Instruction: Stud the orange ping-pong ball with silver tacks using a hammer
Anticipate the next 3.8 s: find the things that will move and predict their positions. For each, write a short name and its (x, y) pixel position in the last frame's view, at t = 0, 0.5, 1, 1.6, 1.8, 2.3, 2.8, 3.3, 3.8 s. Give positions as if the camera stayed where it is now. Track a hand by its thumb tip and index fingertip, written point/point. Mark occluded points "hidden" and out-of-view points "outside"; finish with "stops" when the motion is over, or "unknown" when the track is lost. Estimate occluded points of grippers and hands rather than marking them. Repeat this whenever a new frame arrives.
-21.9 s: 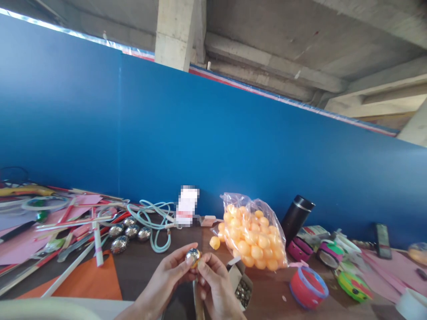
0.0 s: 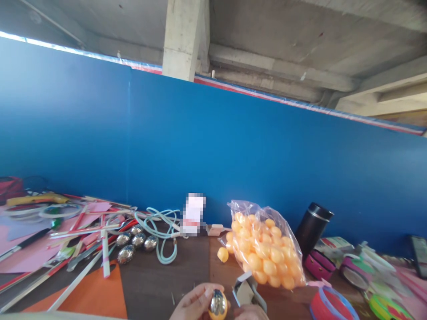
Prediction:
orange ping-pong ball partly studded with silver tacks: hidden (214, 301) (215, 300) (220, 307) stops

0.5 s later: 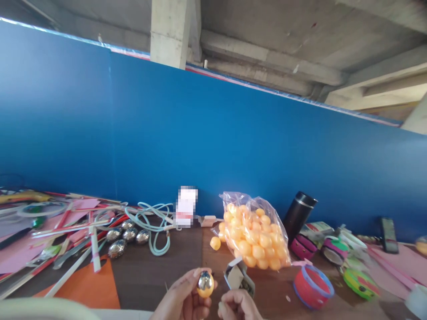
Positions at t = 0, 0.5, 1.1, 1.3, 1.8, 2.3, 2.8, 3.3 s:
orange ping-pong ball partly studded with silver tacks: (205, 284) (206, 284) (210, 290) stops
left hand: (203, 269)/(209, 271) (204, 274)/(211, 271) (208, 280)/(214, 279) (209, 281)/(215, 280) stops

